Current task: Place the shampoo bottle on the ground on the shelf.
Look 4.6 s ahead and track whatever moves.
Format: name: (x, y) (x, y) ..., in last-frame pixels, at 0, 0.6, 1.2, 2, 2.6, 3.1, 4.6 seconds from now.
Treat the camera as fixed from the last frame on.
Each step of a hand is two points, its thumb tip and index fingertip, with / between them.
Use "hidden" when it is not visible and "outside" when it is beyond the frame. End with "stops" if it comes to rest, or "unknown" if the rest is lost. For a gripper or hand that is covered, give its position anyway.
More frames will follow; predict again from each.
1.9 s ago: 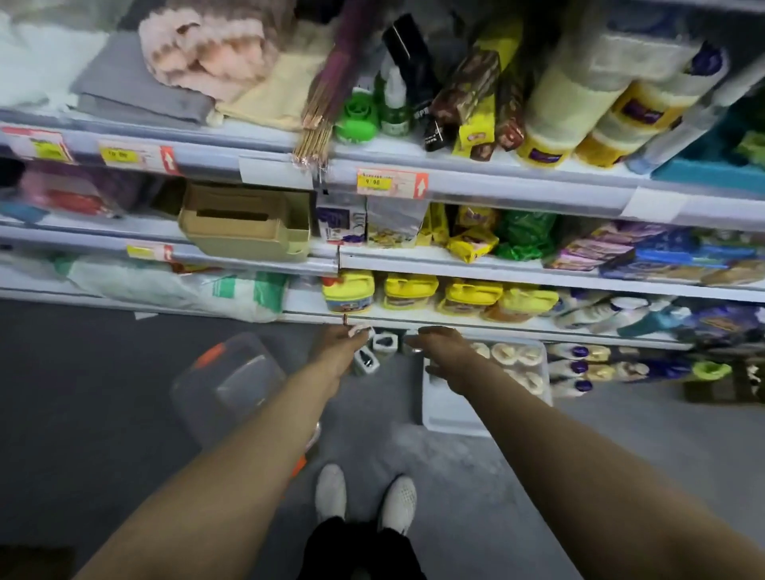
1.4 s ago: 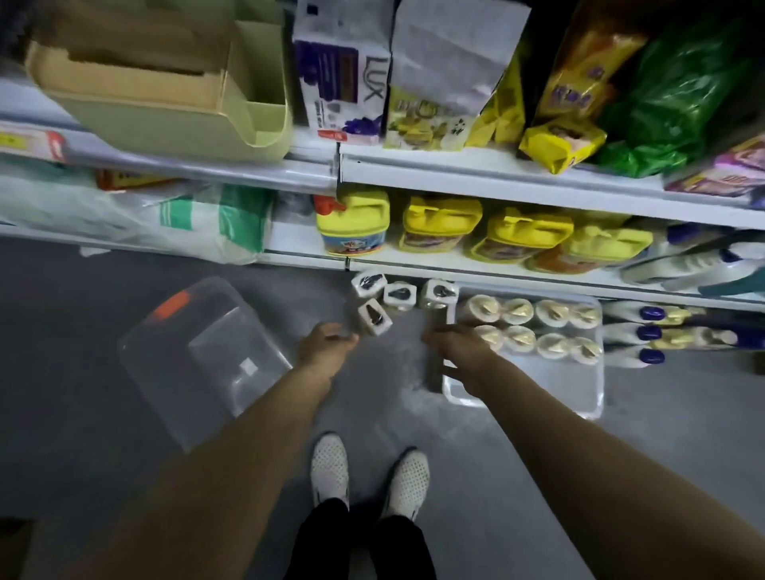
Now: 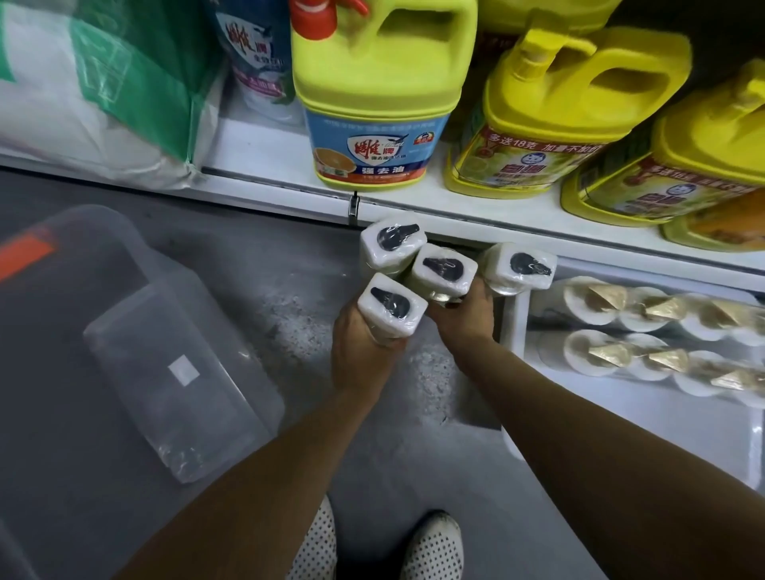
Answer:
pale yellow shampoo bottle with white cap: (388, 316) (383, 321) (362, 342) hidden hidden hidden hidden
pale yellow shampoo bottle with white cap: (439, 280) (443, 283) (453, 343) hidden hidden hidden hidden
left hand: (415, 324)/(385, 298) (397, 342)/(388, 301) (395, 379)/(350, 324) unknown
right hand: (412, 299)/(451, 269) (413, 301)/(459, 278) (431, 376)/(461, 328) unknown

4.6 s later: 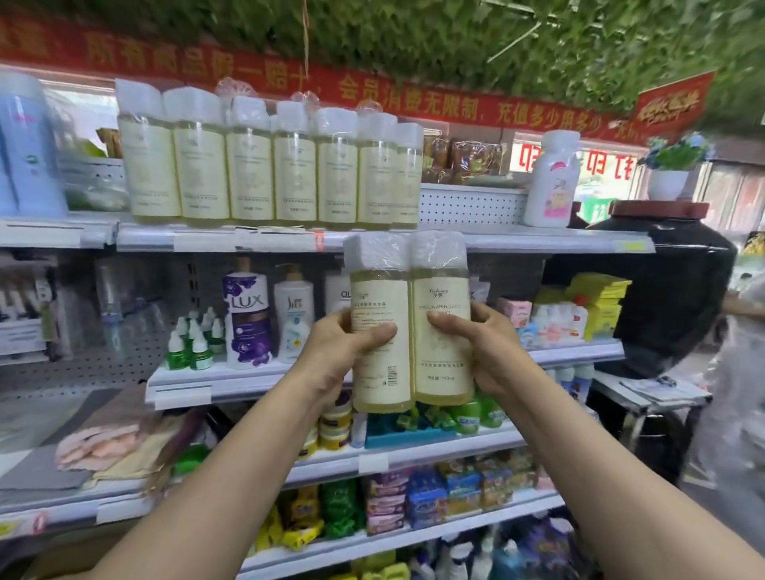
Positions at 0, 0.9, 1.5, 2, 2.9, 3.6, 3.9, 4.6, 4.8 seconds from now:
pale yellow shampoo bottle with white cap: (380, 323) (422, 234) (434, 212) (457, 192) (466, 193) (449, 170) (440, 169) (433, 173) (432, 172)
pale yellow shampoo bottle with white cap: (441, 319) (470, 245) (478, 220) (488, 197) (494, 198) (476, 172) (467, 168) (475, 166) (467, 168)
left hand: (393, 335)/(381, 318) (442, 241)/(411, 222) (433, 208)/(438, 213) (487, 189)/(450, 189) (459, 184)/(454, 199) (459, 182)/(440, 179) (448, 185)/(432, 178) (445, 183)/(422, 179) (446, 181)/(416, 176)
right hand: (430, 321)/(437, 305) (468, 245)/(466, 239) (477, 221)/(471, 216) (498, 192)/(477, 193) (507, 196)/(488, 195) (486, 171)/(466, 168) (475, 167)/(459, 165) (482, 167)/(468, 163) (472, 169)/(463, 165)

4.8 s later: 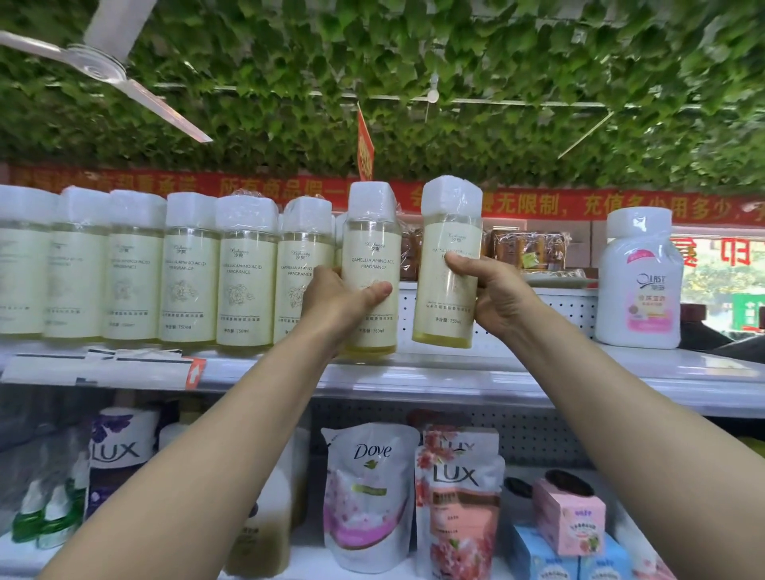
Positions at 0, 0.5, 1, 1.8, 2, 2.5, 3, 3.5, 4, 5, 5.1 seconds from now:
pale yellow shampoo bottle with white cap: (447, 263) (421, 280) (415, 284) (415, 276) (415, 276) (415, 276) (415, 276) (415, 276) (415, 276) hidden hidden
left hand: (395, 283)/(359, 276) (380, 280)/(352, 271) (378, 282)/(333, 275) (365, 318)/(331, 272) (359, 318)/(329, 270) (352, 321)/(331, 283) (360, 324)/(333, 300) (309, 343)/(296, 345) (108, 557)/(118, 561) outside outside
right hand: (444, 263)/(443, 259) (410, 284)/(416, 275) (405, 285)/(410, 279) (367, 316)/(383, 298) (362, 314)/(381, 298) (352, 321)/(379, 306) (356, 313)/(381, 309) (343, 344)/(364, 338) (147, 559)/(195, 537) outside outside

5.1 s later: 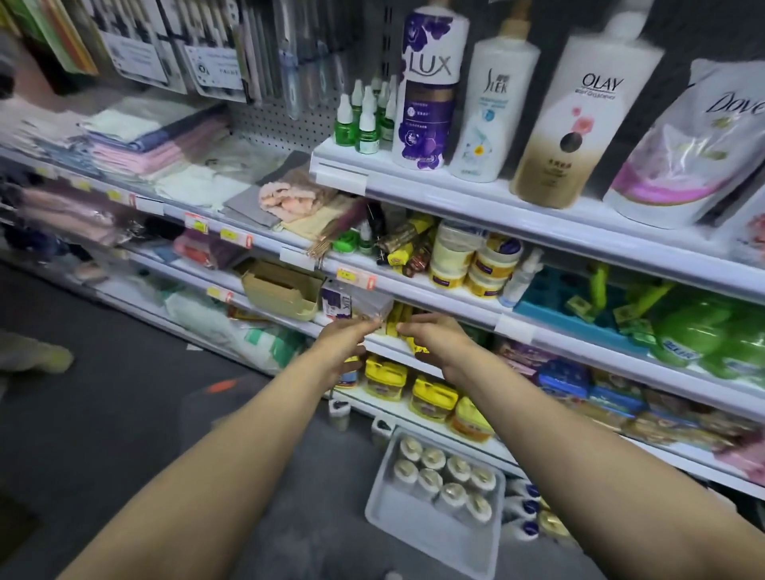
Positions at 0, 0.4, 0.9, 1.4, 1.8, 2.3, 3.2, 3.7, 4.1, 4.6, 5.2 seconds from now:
pale yellow shampoo bottle with white cap: (339, 414) (339, 414) (339, 414) (339, 414) (339, 414) (339, 414) (339, 412) (340, 417) (341, 419) (333, 422) (316, 382)
pale yellow shampoo bottle with white cap: (381, 431) (381, 431) (381, 431) (381, 431) (381, 431) (381, 431) (384, 431) (360, 426) (361, 433) (353, 431) (344, 396)
left hand: (381, 318)/(371, 325) (360, 309)/(351, 316) (324, 308)/(320, 312) (318, 352)/(317, 356) (327, 385)/(324, 382) (329, 421)/(322, 415) (343, 426)/(337, 407) (338, 432)/(338, 411) (337, 435)/(339, 412) (333, 436)/(332, 415) (322, 389)/(319, 377)
right hand: (394, 325)/(406, 321) (373, 317)/(387, 314) (337, 314)/(354, 318) (332, 357)/(347, 364) (348, 399)/(354, 399) (350, 433)/(362, 440) (367, 433)/(391, 435) (347, 435)/(365, 427) (345, 444)/(363, 436) (337, 439)/(356, 432) (330, 402)/(352, 392)

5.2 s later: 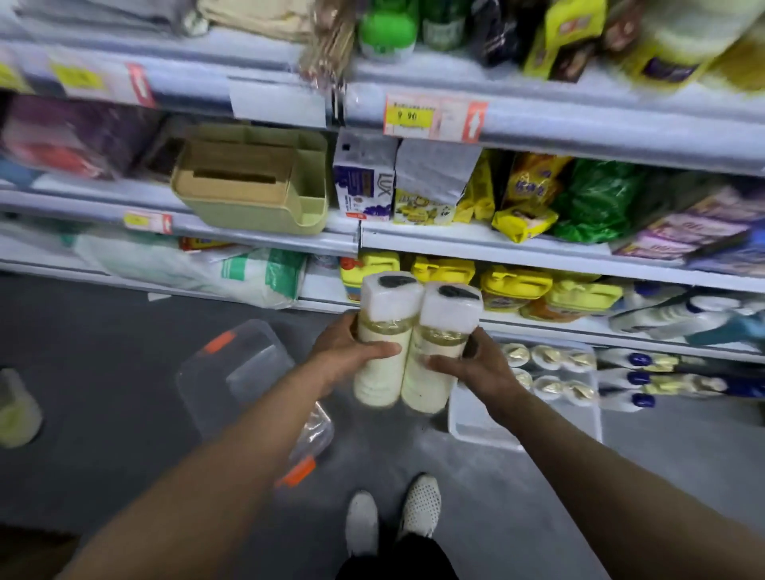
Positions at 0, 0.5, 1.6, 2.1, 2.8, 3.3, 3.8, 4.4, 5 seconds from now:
pale yellow shampoo bottle with white cap: (385, 340) (394, 294) hidden hidden hidden hidden hidden hidden hidden
pale yellow shampoo bottle with white cap: (439, 348) (527, 307) hidden hidden hidden hidden hidden hidden hidden
left hand: (404, 353)/(384, 327) (440, 270)/(393, 224) unknown
right hand: (423, 366)/(440, 332) (507, 299)/(532, 254) unknown

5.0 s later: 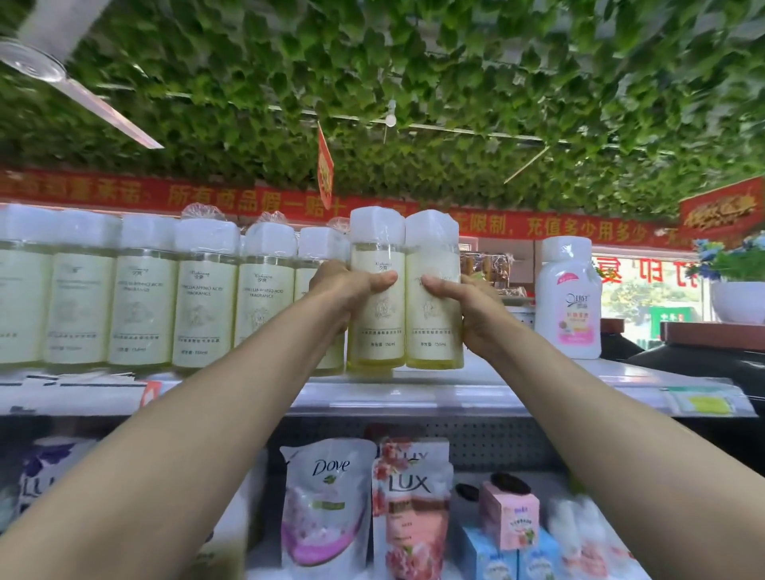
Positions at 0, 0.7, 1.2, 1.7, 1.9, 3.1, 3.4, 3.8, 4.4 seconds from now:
pale yellow shampoo bottle with white cap: (377, 288) (379, 292) (383, 297) (384, 298) (379, 297) (376, 301) stops
pale yellow shampoo bottle with white cap: (433, 289) (432, 289) (432, 298) (426, 306) stops
left hand: (399, 277)/(376, 277) (398, 270)/(365, 278) (398, 280)/(368, 286) (400, 322)/(357, 277) (399, 334)/(349, 274) (386, 339)/(351, 306) (385, 339)/(350, 306) (352, 314)/(316, 302) (344, 226)/(304, 214)
right hand: (421, 285)/(423, 280) (425, 285)/(425, 276) (424, 293)/(423, 284) (421, 301)/(418, 291) (416, 303)/(413, 291) (409, 328)/(427, 299) (412, 328)/(426, 298) (411, 326)/(418, 311) (408, 322)/(416, 312)

